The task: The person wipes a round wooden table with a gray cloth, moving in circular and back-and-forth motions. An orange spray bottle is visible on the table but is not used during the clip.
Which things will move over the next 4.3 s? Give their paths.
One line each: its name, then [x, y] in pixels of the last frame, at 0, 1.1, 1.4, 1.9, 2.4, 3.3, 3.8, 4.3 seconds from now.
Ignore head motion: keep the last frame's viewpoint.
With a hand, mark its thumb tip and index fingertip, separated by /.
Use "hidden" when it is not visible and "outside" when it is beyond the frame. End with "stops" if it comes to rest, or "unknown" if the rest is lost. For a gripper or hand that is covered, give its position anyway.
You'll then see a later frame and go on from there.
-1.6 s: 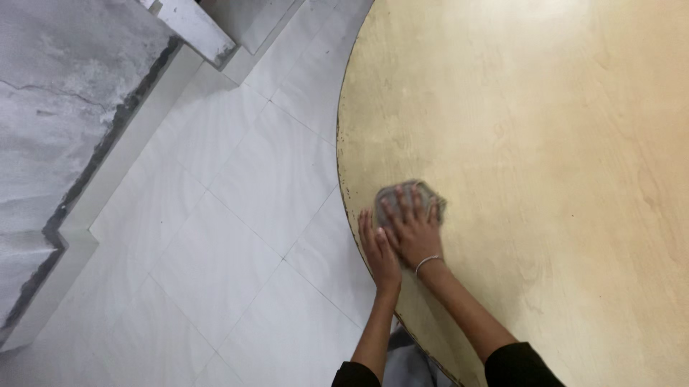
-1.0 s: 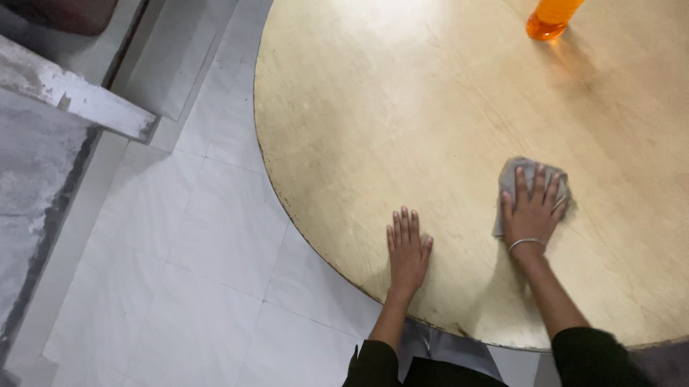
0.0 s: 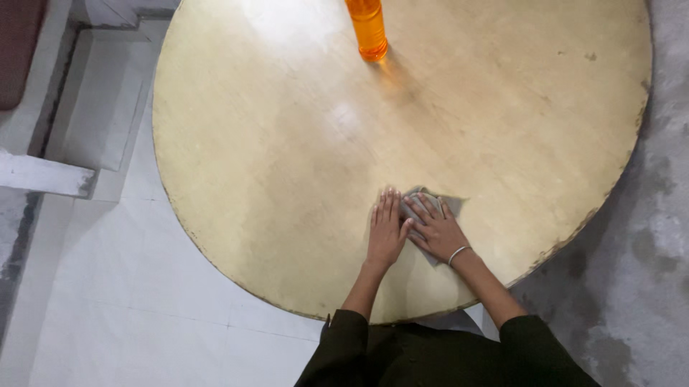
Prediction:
gray cloth: [431, 218] [409, 158] [470, 102] [372, 118] [406, 91] [465, 148] [483, 167] [454, 198]
left hand: [411, 219]/[396, 192] [399, 186]/[378, 173] [404, 179]/[371, 161] [414, 186]/[373, 159] [408, 182]/[372, 160] [409, 192]/[392, 180] [444, 228]/[422, 198] [430, 222]/[423, 201]
right hand: [409, 236]/[402, 211] [398, 179]/[390, 152] [449, 117]/[447, 90] [369, 136]/[355, 118] [387, 111]/[385, 82] [438, 160]/[448, 131] [469, 191]/[460, 163] [430, 214]/[432, 186]

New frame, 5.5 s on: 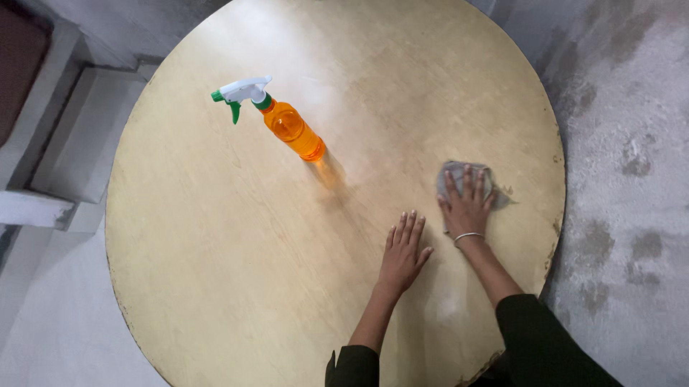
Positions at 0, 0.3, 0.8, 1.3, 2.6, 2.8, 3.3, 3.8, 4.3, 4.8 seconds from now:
gray cloth: [467, 189] [451, 165] [367, 133] [408, 25] [530, 76] [475, 118] [517, 165] [422, 189] [337, 228] [286, 230]
left hand: [431, 249]/[420, 217] [421, 207]/[405, 179] [380, 166]/[359, 151] [378, 105]/[359, 86] [454, 150]/[440, 127] [455, 162]/[441, 138] [455, 212]/[440, 184] [337, 254]/[318, 236] [302, 266]/[288, 247] [261, 272]/[250, 250]
right hand: [439, 197]/[449, 171] [430, 180]/[430, 154] [360, 155]/[343, 133] [380, 46]/[381, 18] [505, 82]/[519, 57] [449, 133]/[454, 106] [485, 168]/[506, 144] [409, 202]/[403, 180] [335, 248]/[325, 225] [277, 247]/[270, 223]

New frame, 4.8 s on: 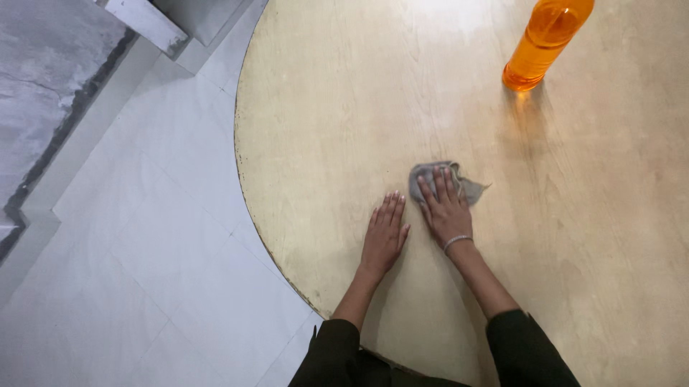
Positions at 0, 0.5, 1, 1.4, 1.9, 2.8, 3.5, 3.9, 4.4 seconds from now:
gray cloth: [442, 186] [432, 136] [430, 77] [402, 94] [343, 99] [334, 90] [322, 98] [332, 89] [310, 80]
left hand: [408, 225]/[400, 197] [358, 201]/[343, 175] [350, 167]/[337, 143] [343, 161]/[331, 137] [341, 158]/[331, 134] [328, 152]/[319, 128] [295, 141]/[289, 126] [282, 144]/[278, 126] [272, 144]/[264, 127]
right hand: [425, 202]/[426, 173] [407, 148]/[417, 120] [406, 88]/[415, 60] [387, 110]/[386, 87] [336, 118]/[327, 98] [322, 94]/[323, 69] [302, 117]/[311, 85] [308, 99]/[322, 69] [290, 91]/[293, 68]

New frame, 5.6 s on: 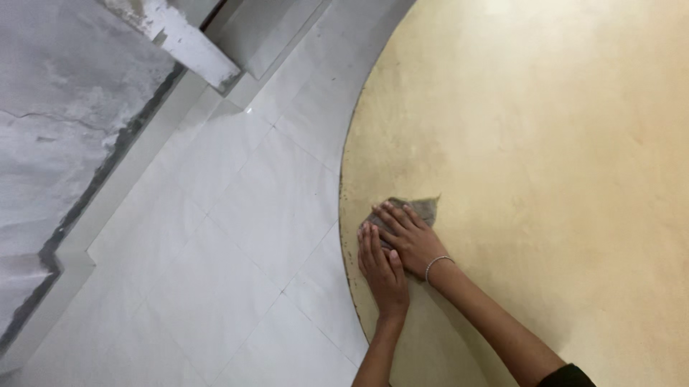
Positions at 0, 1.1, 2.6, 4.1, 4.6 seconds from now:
gray cloth: [398, 220] [551, 318] outside outside outside
left hand: [391, 249]/[373, 226] [538, 355]/[517, 315] outside [577, 385]/[607, 354] outside
right hand: [381, 250]/[371, 220] [516, 329]/[526, 296] outside outside outside

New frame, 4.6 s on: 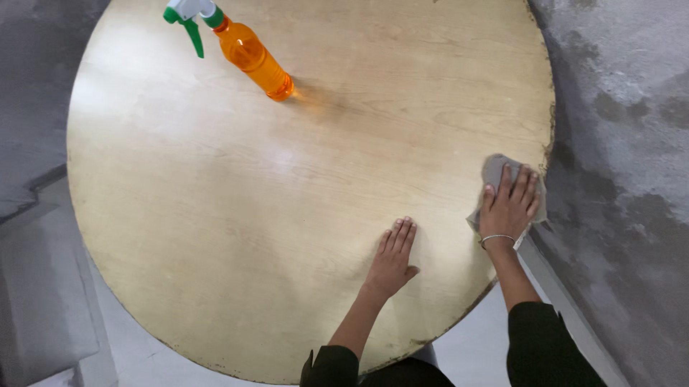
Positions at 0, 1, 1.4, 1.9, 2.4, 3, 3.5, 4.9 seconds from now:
gray cloth: [510, 193] [290, 223] [247, 188] [252, 117] [246, 103] [235, 108] [229, 134] [193, 71]
left hand: [418, 269]/[409, 224] [232, 249]/[228, 214] [222, 219]/[215, 186] [237, 180]/[220, 145] [238, 173]/[221, 140] [235, 170]/[218, 135] [211, 144]/[205, 116] [174, 75]/[178, 54]
right hand: [482, 189]/[504, 167] [277, 233]/[273, 207] [235, 196]/[234, 178] [248, 126]/[236, 110] [244, 114]/[227, 91] [232, 119]/[216, 98] [222, 144]/[213, 125] [178, 85]/[180, 56]

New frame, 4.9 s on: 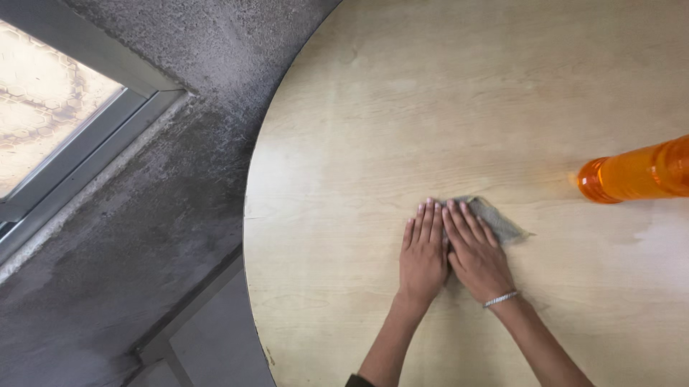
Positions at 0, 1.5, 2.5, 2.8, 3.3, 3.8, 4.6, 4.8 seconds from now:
gray cloth: [478, 226] [567, 283] [537, 180] [542, 111] [518, 82] [533, 47] [492, 61] [496, 31]
left hand: [444, 238]/[438, 205] [447, 280]/[444, 245] [473, 199]/[482, 167] [458, 95]/[466, 58] [442, 84]/[456, 56] [440, 80]/[458, 48] [445, 73]/[454, 39] [441, 57]/[454, 30]
right hand: [450, 248]/[446, 209] [537, 292]/[551, 260] [496, 183]/[511, 153] [511, 111]/[535, 84] [480, 90]/[501, 61] [500, 48]/[516, 21] [461, 66]/[471, 38] [466, 34]/[479, 9]

